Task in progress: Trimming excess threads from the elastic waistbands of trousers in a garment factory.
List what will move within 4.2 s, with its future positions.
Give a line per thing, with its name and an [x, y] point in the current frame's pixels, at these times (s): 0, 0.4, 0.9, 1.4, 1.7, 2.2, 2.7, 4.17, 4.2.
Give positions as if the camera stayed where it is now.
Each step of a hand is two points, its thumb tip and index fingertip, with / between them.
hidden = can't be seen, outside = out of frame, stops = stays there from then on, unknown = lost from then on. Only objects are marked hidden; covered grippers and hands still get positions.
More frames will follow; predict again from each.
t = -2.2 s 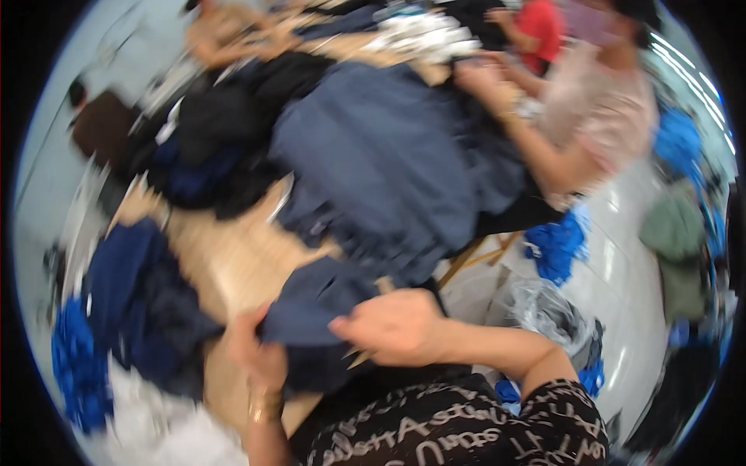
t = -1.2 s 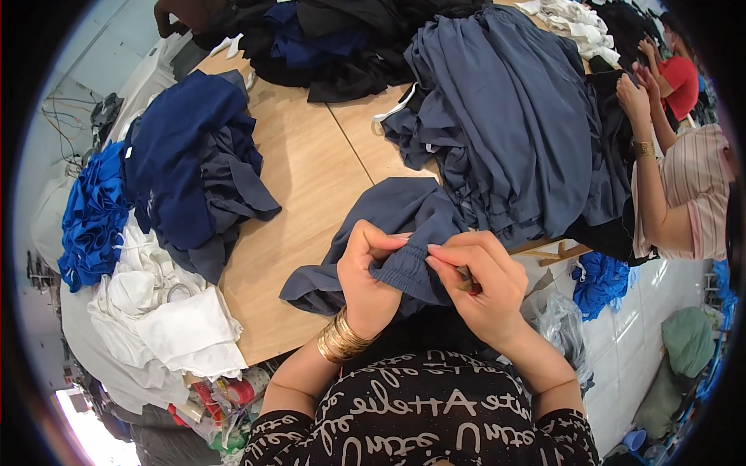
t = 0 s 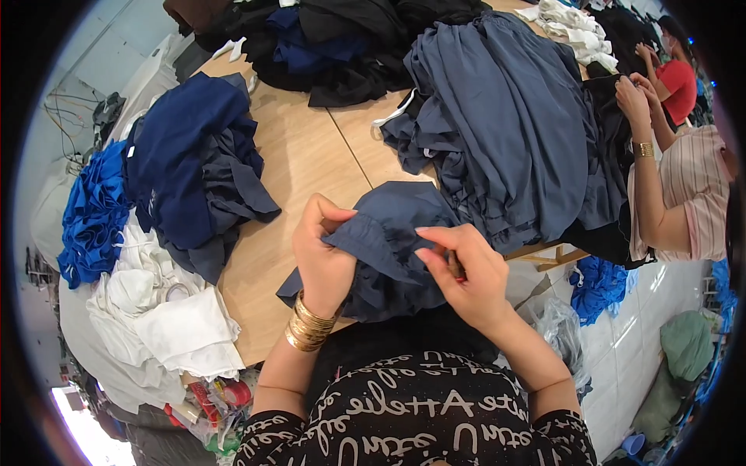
slate-blue elastic-waist trousers: [390, 247] [387, 251] [401, 250] [402, 252] [402, 254] [375, 243] [369, 240] [395, 234] [395, 235]
small metal thread snips: [455, 263] [438, 256] [477, 236] [472, 244] [462, 255] [441, 247] hidden [475, 282] [475, 283]
left hand: [368, 220]/[346, 219] [384, 225]/[372, 221] [389, 223]/[382, 209] [395, 226]/[385, 214] [401, 225]/[392, 215] [333, 194]/[328, 188] [328, 207]/[343, 179] [435, 260]/[433, 257] [435, 261]/[432, 258]
right hand: [422, 252]/[425, 229] [415, 239]/[412, 224] [433, 234]/[442, 226] [433, 235]/[441, 221] [432, 241]/[435, 234] [424, 257]/[431, 267] [405, 249]/[408, 236] [450, 287]/[465, 294] [448, 287]/[464, 295]

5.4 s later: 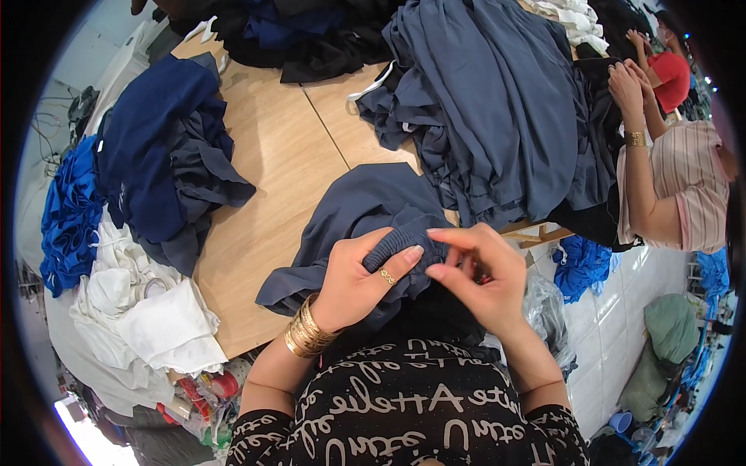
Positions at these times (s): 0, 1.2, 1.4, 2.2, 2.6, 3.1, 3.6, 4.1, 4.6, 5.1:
slate-blue elastic-waist trousers: [373, 217] [356, 238] [350, 241] [367, 238] [367, 232] [372, 233] [373, 237] [379, 239] [379, 237] [371, 240]
small metal thread snips: [476, 270] [635, 260] [664, 286] hidden hidden [467, 265] [446, 266] [459, 246] [464, 234] [562, 278]
left hand: [417, 252]/[413, 248] [302, 224]/[303, 217] [290, 221]/[291, 215] [345, 219]/[342, 207] [331, 212]/[328, 211] [366, 239]/[366, 237] [379, 258]/[379, 246] [382, 255]/[385, 249] [371, 247]/[376, 243] [321, 228]/[331, 214]
right hand: [435, 263]/[438, 237] [660, 222]/[652, 224] [693, 259]/[687, 252] [437, 244]/[445, 246] [415, 287]/[410, 283] [428, 253]/[429, 238] [420, 268]/[421, 250] [420, 258]/[423, 247] [433, 235]/[432, 232] [619, 217]/[607, 222]

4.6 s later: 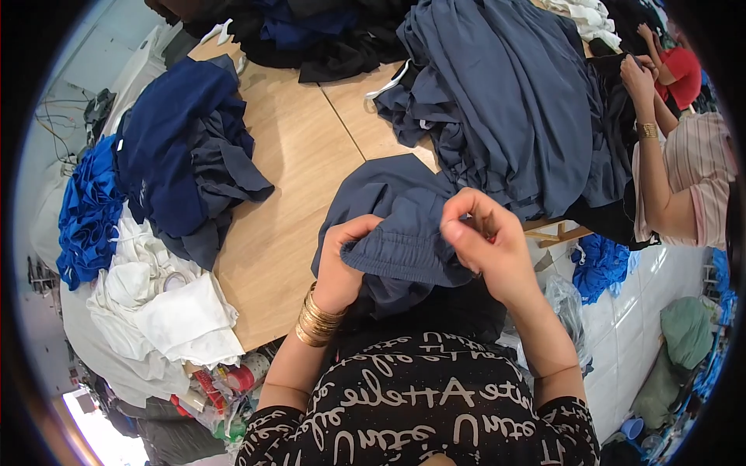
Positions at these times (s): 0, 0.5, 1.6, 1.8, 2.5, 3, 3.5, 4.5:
slate-blue elastic-waist trousers: [396, 231] [389, 235] [394, 257] [388, 257] [389, 239] [385, 256] [365, 241] [352, 252]
small metal thread snips: [478, 227] [575, 271] [534, 173] [537, 172] [532, 155] [482, 136] hidden hidden
left hand: [388, 240]/[393, 236] [340, 222]/[350, 209] [342, 206]/[358, 211] [339, 208]/[356, 211] [321, 198]/[336, 197] [407, 216]/[421, 200] [365, 140]/[385, 152] [331, 238]/[387, 185]
right hand: [448, 228]/[447, 225] [630, 210]/[619, 215] [490, 188]/[491, 193] [495, 191]/[500, 196] [485, 174]/[495, 178] [446, 151]/[451, 149] [439, 190]/[437, 180] [406, 140]/[412, 114]

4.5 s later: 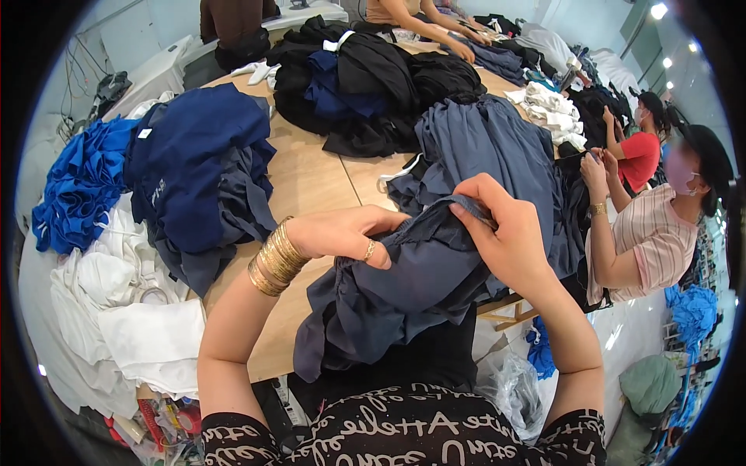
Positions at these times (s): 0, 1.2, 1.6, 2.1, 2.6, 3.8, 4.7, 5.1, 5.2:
slate-blue elastic-waist trousers: [399, 285] [366, 302] [365, 308] [363, 288] [367, 277] [397, 291] [358, 320] [356, 314] [353, 316]
small metal thread snips: hidden [420, 254] [391, 264] [393, 310] [387, 307] hidden [403, 249] [381, 205] [370, 206]
left hand: [390, 270]/[421, 243] [340, 298]/[338, 294] [349, 309]/[355, 297] [357, 323]/[363, 314] [345, 333]/[351, 322] [420, 326]/[407, 263] [342, 283]/[351, 297] [344, 289]/[357, 291] [339, 290]/[356, 299]
right hand: [454, 211]/[461, 195] [399, 286]/[402, 277] [370, 282]/[375, 267] [377, 329]/[372, 300] [369, 328]/[356, 303] [411, 287]/[416, 278] [404, 253]/[399, 231] [380, 213]/[373, 192] [373, 212]/[366, 194]

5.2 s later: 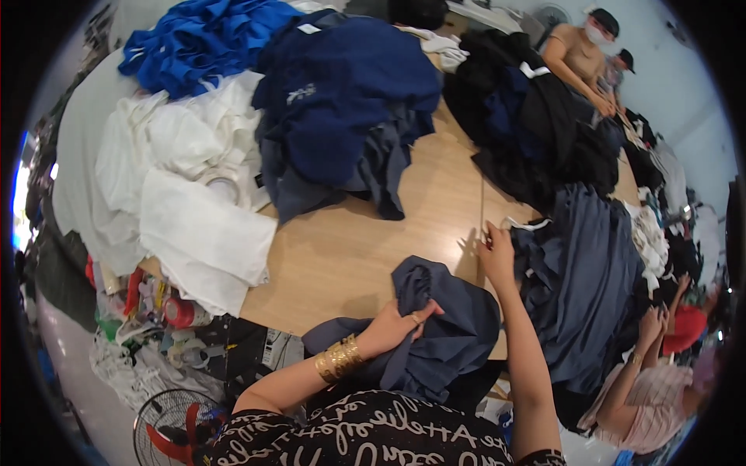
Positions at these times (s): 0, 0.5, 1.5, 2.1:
left hand: [434, 304]/[439, 318] [420, 308]/[418, 309] [414, 296]/[414, 301] [405, 279]/[404, 285]
right hand: [484, 244]/[488, 224] [459, 264]/[463, 246] [437, 291]/[440, 277] [455, 316]/[459, 304]

